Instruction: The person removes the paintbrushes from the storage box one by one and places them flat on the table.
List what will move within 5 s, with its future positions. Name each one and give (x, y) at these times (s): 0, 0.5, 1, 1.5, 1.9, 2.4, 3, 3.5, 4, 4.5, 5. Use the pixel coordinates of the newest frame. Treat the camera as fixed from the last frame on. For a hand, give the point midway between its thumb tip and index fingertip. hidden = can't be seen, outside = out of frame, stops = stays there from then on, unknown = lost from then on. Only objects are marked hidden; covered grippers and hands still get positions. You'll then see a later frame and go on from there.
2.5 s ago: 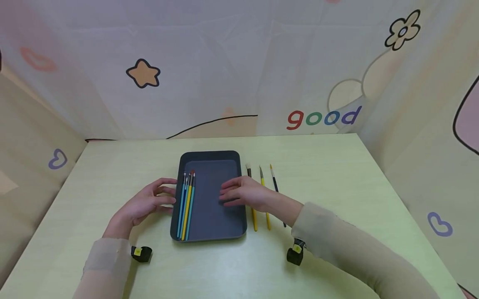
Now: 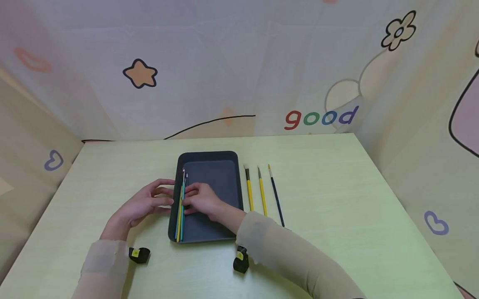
thin teal paintbrush: (182, 205) (186, 205) (196, 202) (209, 200) (225, 197) (249, 192) (270, 188) (282, 188) (286, 192) stops
right hand: (188, 194) (192, 195) (201, 191) (213, 188) (227, 186) (250, 180) (269, 178) (280, 179) (283, 182) stops

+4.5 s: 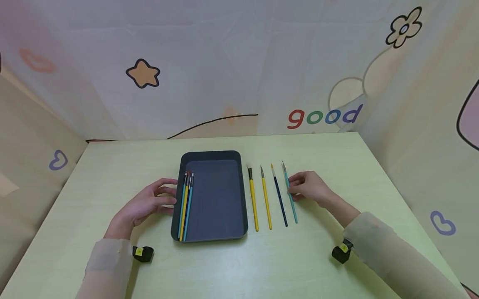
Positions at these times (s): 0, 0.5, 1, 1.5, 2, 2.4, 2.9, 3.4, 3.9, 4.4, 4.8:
right hand: (287, 183) (287, 184) (288, 183) (282, 178) (261, 176) (242, 179) (221, 188) (208, 192) (201, 192) (196, 193) (196, 192)

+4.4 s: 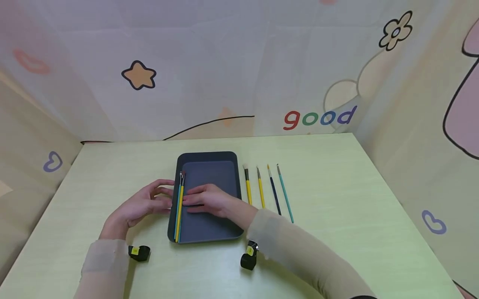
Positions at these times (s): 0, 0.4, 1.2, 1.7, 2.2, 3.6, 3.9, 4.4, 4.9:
teal paintbrush with white tip: (181, 208) (180, 209) (179, 210) (179, 210) (182, 209) (218, 194) (227, 190) (244, 191) (266, 190)
right hand: (192, 194) (192, 193) (188, 197) (185, 195) (188, 194) (219, 179) (227, 176) (243, 177) (261, 177)

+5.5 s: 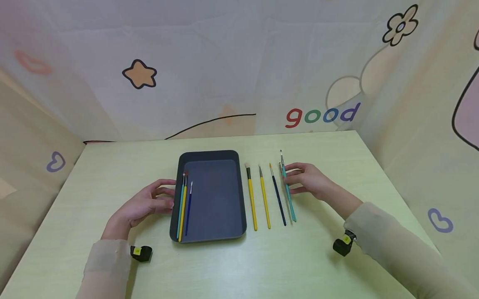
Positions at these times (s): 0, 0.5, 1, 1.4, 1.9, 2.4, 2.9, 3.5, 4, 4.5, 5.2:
teal paintbrush with white tip: (288, 186) (298, 189) (299, 192) stops
right hand: (283, 173) (291, 176) (295, 179) (294, 179) (291, 174) (265, 173) (240, 175) (218, 188) (204, 195) (194, 195) (194, 194)

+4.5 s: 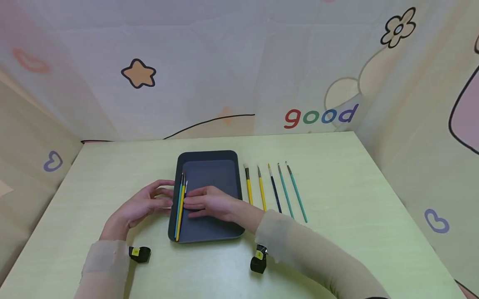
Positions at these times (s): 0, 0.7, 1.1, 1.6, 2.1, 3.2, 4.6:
yellow paintbrush with red-brown bristles: (181, 207) (179, 206) (178, 207) (183, 204) (191, 198) (215, 191) (276, 179)
right hand: (193, 195) (192, 194) (187, 198) (185, 197) (195, 190) (217, 182) (273, 171)

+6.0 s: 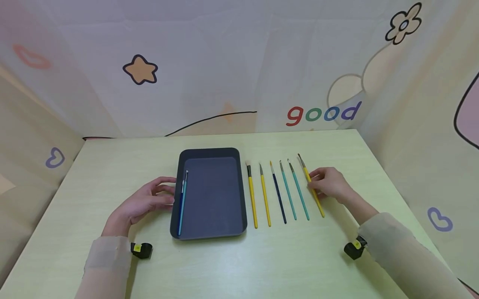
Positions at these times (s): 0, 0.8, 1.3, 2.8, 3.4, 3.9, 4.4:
right hand: (306, 179) (306, 179) (289, 169) (201, 192) (191, 194) (188, 197) (186, 198)

